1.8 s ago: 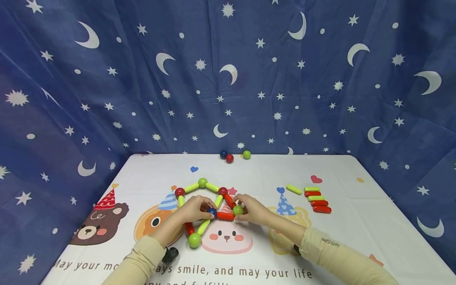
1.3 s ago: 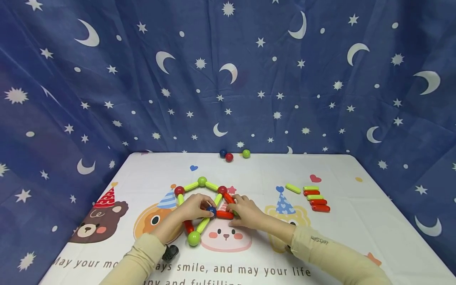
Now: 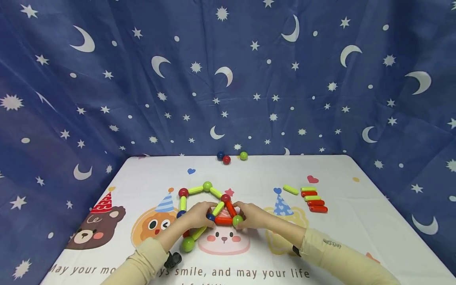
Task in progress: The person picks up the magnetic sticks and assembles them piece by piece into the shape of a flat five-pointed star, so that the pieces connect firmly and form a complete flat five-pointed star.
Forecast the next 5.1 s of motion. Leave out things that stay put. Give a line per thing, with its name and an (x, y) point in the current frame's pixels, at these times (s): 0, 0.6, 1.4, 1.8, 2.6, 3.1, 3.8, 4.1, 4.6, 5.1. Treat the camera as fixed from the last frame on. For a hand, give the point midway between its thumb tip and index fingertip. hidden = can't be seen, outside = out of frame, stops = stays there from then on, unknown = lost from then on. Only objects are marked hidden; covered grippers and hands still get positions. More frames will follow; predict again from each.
magnetic stick-and-ball star frame: (206, 212) (204, 209) (200, 213) stops
yellow-green magnetic stick: (291, 190) (291, 190) (289, 189) (288, 188) (274, 197) (242, 213) (227, 216) stops
left hand: (216, 215) (206, 220) (226, 218) (224, 222) (220, 219) stops
right hand: (233, 217) (225, 241) (282, 185) (285, 190) (271, 196) (240, 212) (224, 216) (226, 217) (261, 198) (314, 207)

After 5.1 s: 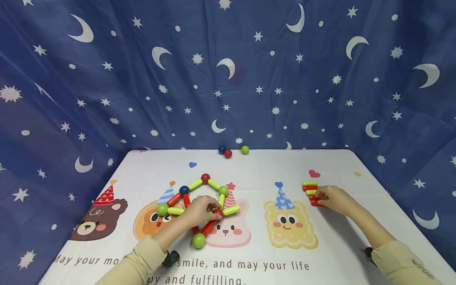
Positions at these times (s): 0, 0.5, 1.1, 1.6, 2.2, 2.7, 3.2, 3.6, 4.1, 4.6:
red magnetic stick: (318, 203) (316, 206) (279, 199) (248, 193) (236, 194) (233, 195) stops
right hand: (315, 201) (316, 209) (277, 201) (247, 195) (236, 196) (232, 196) (231, 196) (233, 185) (234, 159) (228, 155)

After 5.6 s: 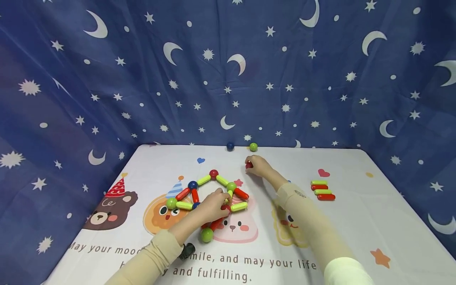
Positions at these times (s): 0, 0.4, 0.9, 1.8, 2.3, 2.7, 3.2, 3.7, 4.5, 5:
magnetic stick-and-ball star frame: (207, 201) (207, 201) (207, 201) (207, 202) (210, 202) (216, 198) stops
yellow-green magnetic stick: (239, 207) (239, 207) (239, 207) (239, 207) (239, 210) (232, 219) (222, 224) stops
red magnetic stick: (242, 194) (242, 194) (242, 194) (242, 194) (243, 198) (243, 210) (236, 219) stops
red magnetic ball: (249, 165) (254, 184) (256, 199) (252, 202) (253, 206) (246, 224) (234, 234) stops
left hand: (231, 208) (234, 211) (234, 209) (233, 205) (224, 214) (218, 214) (210, 216) (219, 209) (240, 205) (239, 205)
right hand: (245, 168) (250, 185) (252, 199) (248, 201) (250, 209) (247, 227) (256, 223) (316, 195) (332, 201) (330, 200)

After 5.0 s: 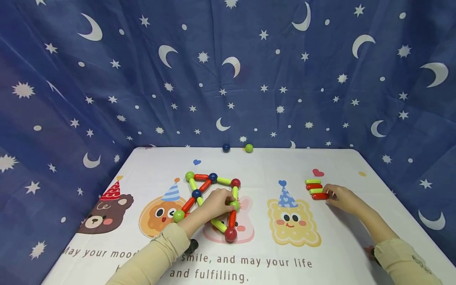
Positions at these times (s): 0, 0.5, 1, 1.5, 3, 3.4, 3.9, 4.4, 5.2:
red magnetic stick: (321, 196) (319, 198) (299, 196) (280, 196) (247, 203) stops
yellow-green magnetic stick: (317, 191) (317, 191) (317, 191) (317, 191) (317, 191) (317, 191) (317, 191) (315, 194) (285, 190)
right hand: (324, 199) (322, 201) (301, 199) (282, 197) (260, 196) (300, 187) (323, 193) (318, 196) (286, 192)

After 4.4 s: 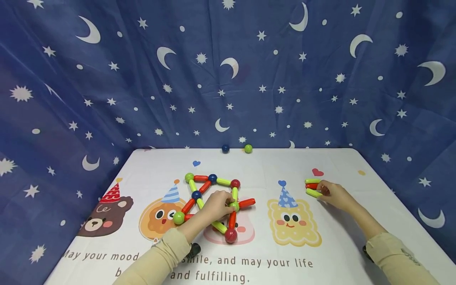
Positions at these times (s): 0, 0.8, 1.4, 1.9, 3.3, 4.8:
yellow-green magnetic stick: (314, 193) (284, 190) (259, 186) (246, 187) (246, 188) (243, 192)
right hand: (317, 196) (285, 192) (259, 186) (246, 187) (250, 189) (251, 155)

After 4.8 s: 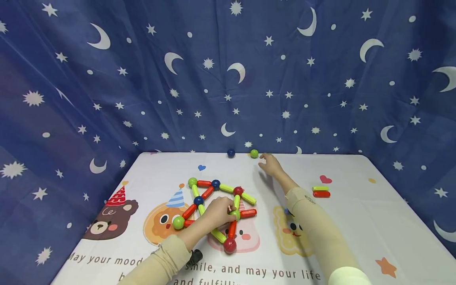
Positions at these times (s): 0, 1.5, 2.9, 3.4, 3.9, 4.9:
green magnetic ball: (254, 154) (261, 168) (273, 190) (267, 202) (260, 205) (259, 202)
left hand: (235, 215) (236, 215) (236, 215) (236, 215) (238, 213) (247, 210)
right hand: (257, 160) (257, 169) (269, 190) (263, 202) (258, 204) (257, 201)

